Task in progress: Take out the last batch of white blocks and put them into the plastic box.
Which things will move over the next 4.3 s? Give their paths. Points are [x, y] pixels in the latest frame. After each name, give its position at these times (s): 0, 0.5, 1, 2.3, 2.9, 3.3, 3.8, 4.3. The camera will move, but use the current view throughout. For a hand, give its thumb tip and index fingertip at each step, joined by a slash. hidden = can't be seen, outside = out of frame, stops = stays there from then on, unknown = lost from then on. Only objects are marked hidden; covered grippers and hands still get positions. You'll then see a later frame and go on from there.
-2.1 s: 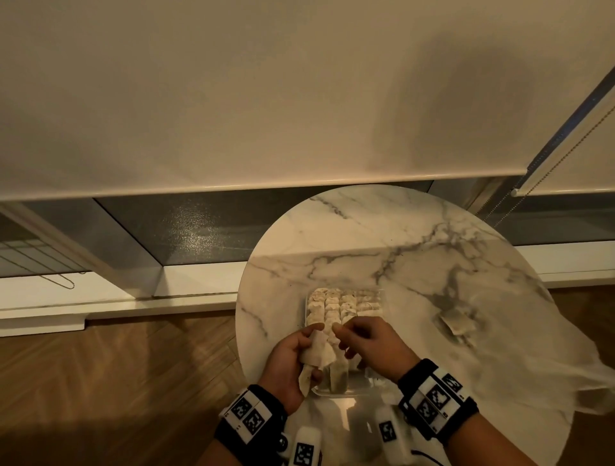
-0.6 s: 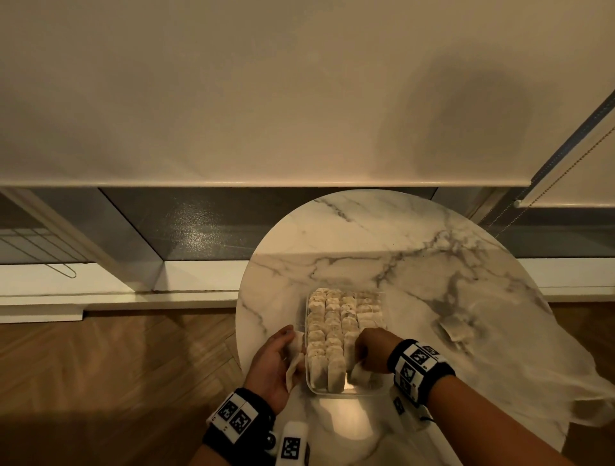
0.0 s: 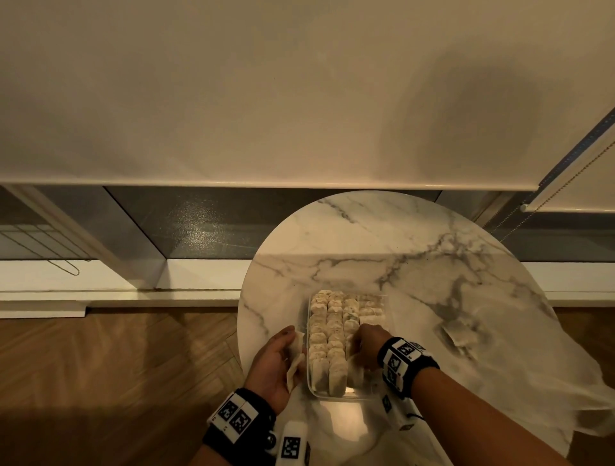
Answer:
small white block: [297, 346] [311, 342] [322, 331] [334, 322] [348, 324] [350, 324] [339, 325] [333, 327]
small white block: [293, 370] [304, 370] [318, 358] [334, 353] [332, 349] [333, 349] [332, 353] [333, 355]
left hand: [298, 330]/[305, 330] [305, 332]/[315, 322] [325, 338]/[327, 324] [343, 337]/[342, 327] [340, 330]/[344, 325] [339, 332]/[338, 322] [334, 332]/[335, 324] [334, 338]/[331, 331]
right hand: [357, 359]/[353, 357] [346, 314]/[348, 328] [329, 327]/[334, 333] [338, 320]/[339, 313] [352, 315]/[345, 306] [354, 320]/[354, 310] [342, 324]/[342, 313] [351, 324]/[348, 327]

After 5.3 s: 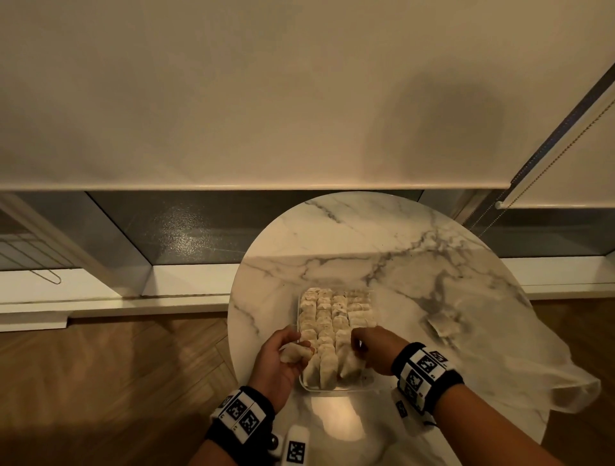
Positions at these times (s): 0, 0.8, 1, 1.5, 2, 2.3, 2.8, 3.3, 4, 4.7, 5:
small white block: [294, 354] [285, 362] [292, 357] [313, 347] [322, 348] [325, 347] [334, 341] [347, 347] [355, 361] hidden hidden
left hand: [299, 332]/[303, 340] [287, 348]/[291, 349] [290, 357]/[293, 344] [317, 347]/[317, 338] [321, 335]/[332, 339] [338, 365]/[342, 354] [337, 358]/[339, 355] [330, 359]/[328, 356] [350, 389]/[345, 375] [357, 398]/[347, 383] [360, 395]/[350, 383]
right hand: [362, 350]/[356, 351] [344, 352]/[340, 352] [344, 354]/[342, 351] [320, 342]/[317, 337] [321, 339]/[319, 335] [329, 344]/[329, 343] [338, 342]/[339, 335] [351, 353]/[353, 342] [357, 369]/[353, 365] [360, 367]/[352, 361] [367, 345]/[366, 337]

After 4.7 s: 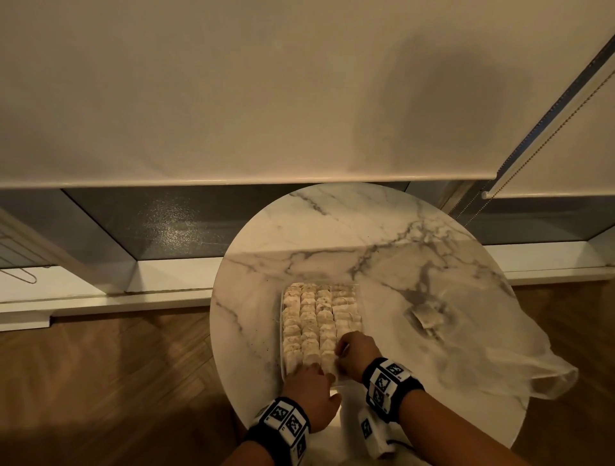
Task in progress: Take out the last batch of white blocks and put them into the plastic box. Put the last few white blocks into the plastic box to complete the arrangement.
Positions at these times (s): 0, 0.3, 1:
left hand: [340, 393]/[331, 378] [343, 390]/[334, 378] [475, 388]/[475, 380]
right hand: [344, 362]/[336, 356] [351, 340]/[349, 332] [509, 372]/[495, 367]

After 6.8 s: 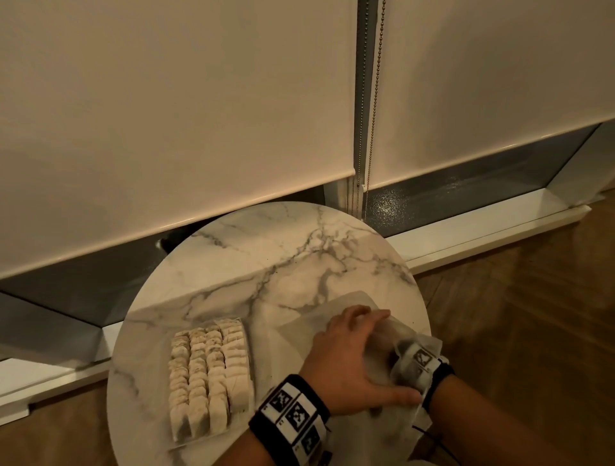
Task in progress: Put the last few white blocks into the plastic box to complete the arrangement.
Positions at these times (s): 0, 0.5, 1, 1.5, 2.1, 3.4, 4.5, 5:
translucent plastic bag: [360, 346] [346, 336] [325, 340] [339, 338] [319, 338] [303, 338] [316, 330] [316, 330]
bunch of white blocks: hidden [350, 348] [361, 355] [329, 331] hidden [355, 349] [300, 358] [205, 399]
left hand: [416, 394]/[392, 314] [317, 303]/[314, 316] [286, 303]/[287, 310] [307, 309]/[311, 317] [302, 308]/[307, 314] [264, 309]/[261, 322] [256, 326]/[288, 338] [210, 371]/[234, 361]

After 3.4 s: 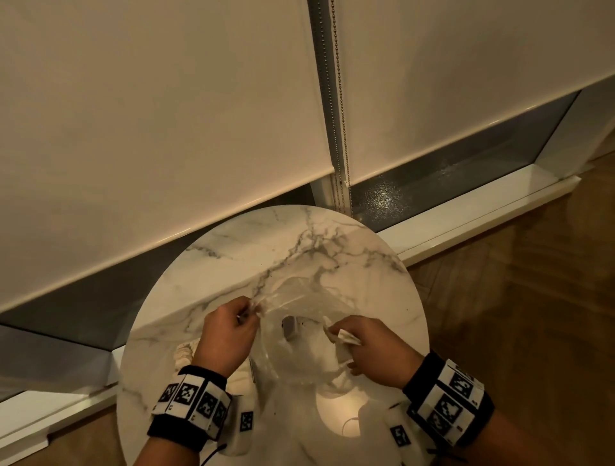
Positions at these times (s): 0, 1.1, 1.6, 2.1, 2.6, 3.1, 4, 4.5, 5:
translucent plastic bag: [300, 336] [315, 327] stops
bunch of white blocks: [346, 339] [287, 353] [204, 403] [167, 403] [133, 414] [155, 412] [128, 422] [109, 435] [105, 429]
small white block: hidden hidden hidden hidden hidden [138, 388] [155, 375] [213, 353] hidden
small white block: hidden hidden hidden hidden hidden hidden [178, 417] [178, 417] [191, 410]
left hand: [255, 311]/[252, 324] [247, 328]/[279, 335] [208, 376]/[231, 364] [175, 388]/[199, 375] [157, 398]/[153, 390] [159, 388]/[183, 381] [134, 399]/[142, 398] [111, 414]/[125, 409] [107, 409]/[121, 404]
right hand: [358, 354]/[344, 346] [294, 355]/[269, 347] [192, 415]/[197, 414] [146, 409]/[149, 387] [109, 421]/[121, 398] [135, 382]/[141, 368] [139, 380]/[148, 353] [216, 342]/[213, 338] [208, 419]/[224, 397]

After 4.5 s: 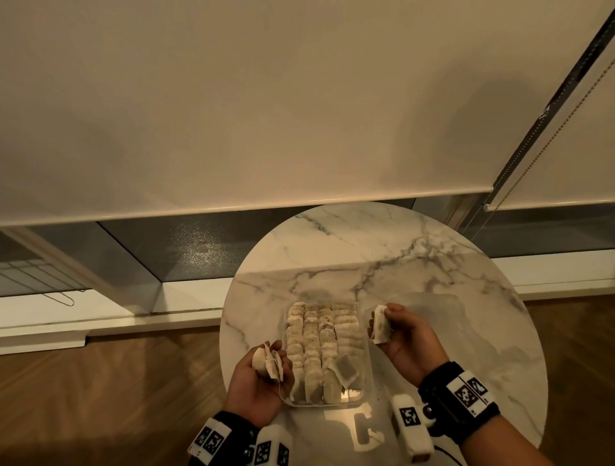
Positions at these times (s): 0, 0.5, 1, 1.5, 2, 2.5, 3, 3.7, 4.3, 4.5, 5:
bunch of white blocks: [268, 362] [263, 355] [261, 350] [265, 347] [265, 350] [285, 351] [325, 362] [324, 375] [291, 391] [286, 389] [300, 379]
small white block: [344, 370] [334, 368] [345, 357] [344, 356] hidden hidden hidden hidden hidden hidden hidden
left hand: [272, 344]/[283, 344] [266, 338]/[278, 338] [261, 334]/[275, 333] [265, 332]/[277, 329] [266, 336]/[277, 333] [287, 336]/[297, 334] [327, 348]/[336, 343] [340, 365]/[324, 353] [293, 379]/[298, 373] [287, 379]/[292, 373] [301, 367]/[309, 359]
right hand: [384, 315]/[384, 310] [332, 381]/[342, 367] [354, 349]/[354, 349] [358, 373]/[355, 366] [353, 358]/[347, 343] [345, 362]/[350, 372] [371, 354]/[368, 353] [362, 364]/[366, 361] [356, 376]/[346, 374] [355, 371]/[347, 369] [332, 346]/[335, 350]

